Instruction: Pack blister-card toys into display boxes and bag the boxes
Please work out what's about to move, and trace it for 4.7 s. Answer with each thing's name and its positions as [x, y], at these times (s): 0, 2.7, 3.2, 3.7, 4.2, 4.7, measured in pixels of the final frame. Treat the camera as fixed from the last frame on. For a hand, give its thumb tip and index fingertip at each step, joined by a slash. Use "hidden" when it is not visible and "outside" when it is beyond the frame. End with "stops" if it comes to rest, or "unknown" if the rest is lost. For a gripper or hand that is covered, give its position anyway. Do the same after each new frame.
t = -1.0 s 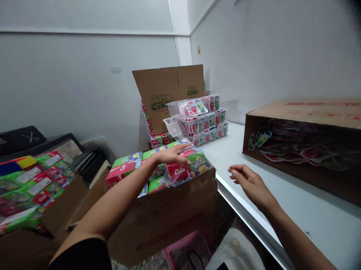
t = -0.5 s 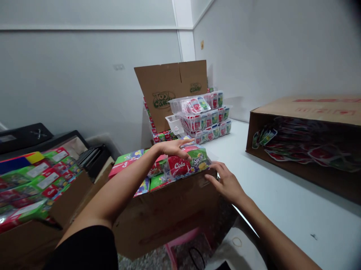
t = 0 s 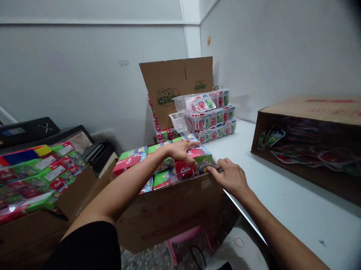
bagged red and green display box: [192, 160] hidden hidden hidden [211, 145] [211, 145]
open display box with white lid: hidden hidden outside [316, 210] [264, 164] [263, 160]

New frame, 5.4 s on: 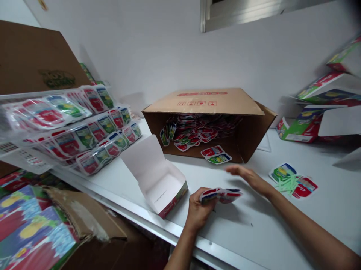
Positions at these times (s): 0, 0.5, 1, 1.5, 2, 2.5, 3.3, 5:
stack of blister-card toys: [220, 196] [215, 190] [217, 193] [217, 197] [217, 194] [218, 195] stops
left hand: [220, 199]/[216, 194] [214, 194]/[213, 191] [216, 203]/[210, 186] [214, 201]/[214, 204] [214, 200]/[213, 194] [216, 202]/[209, 186] [214, 200]/[213, 192] [216, 203]/[214, 193]
right hand: [232, 176]/[224, 171] [224, 182]/[217, 182] [225, 203]/[219, 197] [207, 142]/[203, 137] [225, 166]/[221, 169] [222, 167]/[218, 176] [229, 182]/[220, 189] [210, 133]/[209, 129]

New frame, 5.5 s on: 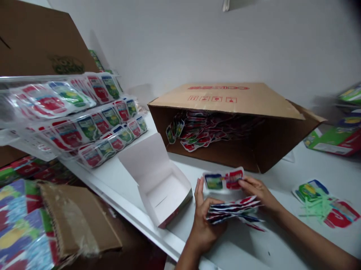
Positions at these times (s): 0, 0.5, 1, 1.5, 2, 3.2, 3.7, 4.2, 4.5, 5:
left hand: [225, 221]/[223, 208] [230, 223]/[227, 208] [231, 225]/[227, 206] [228, 220]/[222, 196] [229, 222]/[224, 203] [229, 219]/[225, 202] [229, 222]/[226, 202] [226, 222]/[223, 203] [227, 221]/[219, 192] [232, 226]/[225, 201]
right hand: [238, 180]/[233, 181] [224, 154]/[221, 155] [228, 160]/[229, 163] [229, 158]/[231, 163] [237, 142]/[235, 142] [237, 130]/[234, 129] [233, 152]/[240, 155] [230, 193]/[237, 194] [219, 200]/[228, 202] [257, 173]/[246, 164]

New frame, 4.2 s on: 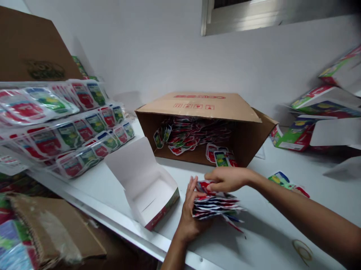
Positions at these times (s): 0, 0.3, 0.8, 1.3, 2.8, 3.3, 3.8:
left hand: [210, 216]/[207, 198] [211, 214]/[203, 189] [214, 217]/[208, 195] [213, 221]/[201, 189] [214, 219]/[212, 197] unknown
right hand: [211, 187]/[217, 188] [201, 194]/[210, 195] [236, 170]/[228, 163] [220, 180]/[216, 187] [221, 185]/[224, 195] [212, 144]/[209, 142] [226, 174]/[228, 178]

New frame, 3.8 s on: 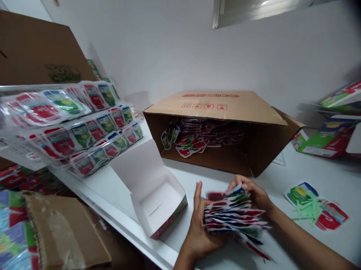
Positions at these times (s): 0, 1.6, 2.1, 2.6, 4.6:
stack of blister-card toys: [234, 215] [233, 217] [236, 214] [240, 221] [244, 223]
right hand: [240, 182]/[242, 187] [209, 166]/[207, 169] [246, 183]/[233, 190] [253, 197]/[247, 204] unknown

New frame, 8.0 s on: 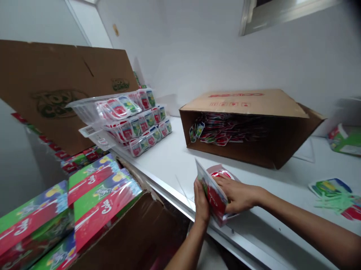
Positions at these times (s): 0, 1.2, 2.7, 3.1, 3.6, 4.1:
stack of blister-card toys: hidden [240, 197] [237, 204] [240, 198] [241, 199] [245, 202]

